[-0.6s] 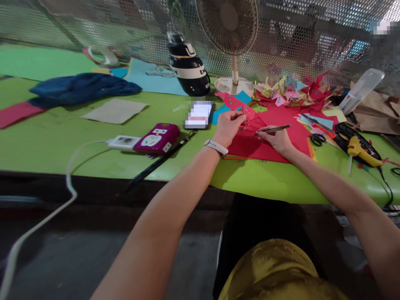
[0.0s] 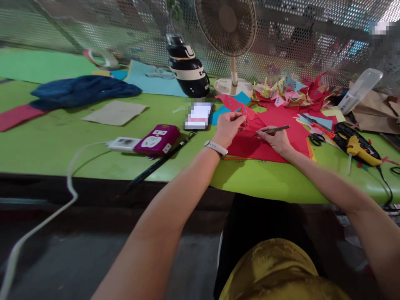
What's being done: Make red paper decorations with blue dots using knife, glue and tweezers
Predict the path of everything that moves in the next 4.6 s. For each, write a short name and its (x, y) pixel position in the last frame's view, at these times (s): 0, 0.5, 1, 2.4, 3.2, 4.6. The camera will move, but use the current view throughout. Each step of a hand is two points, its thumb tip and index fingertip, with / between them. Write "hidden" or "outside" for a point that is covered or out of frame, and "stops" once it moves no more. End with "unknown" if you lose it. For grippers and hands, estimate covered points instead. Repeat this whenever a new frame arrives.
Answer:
red paper cutout with blue dots: (241, 111) (241, 112) (241, 111) (256, 120) stops
metal tweezers: (274, 129) (273, 130) (274, 130) (290, 120) (293, 117) (293, 117)
left hand: (246, 117)/(246, 117) (246, 117)/(247, 117) (246, 117)/(247, 117) (261, 126)/(259, 126) stops
right hand: (255, 131)/(257, 132) (254, 134)/(257, 134) (255, 133)/(257, 133) (270, 117)/(271, 119) (274, 114)/(276, 116) (274, 113)/(276, 116)

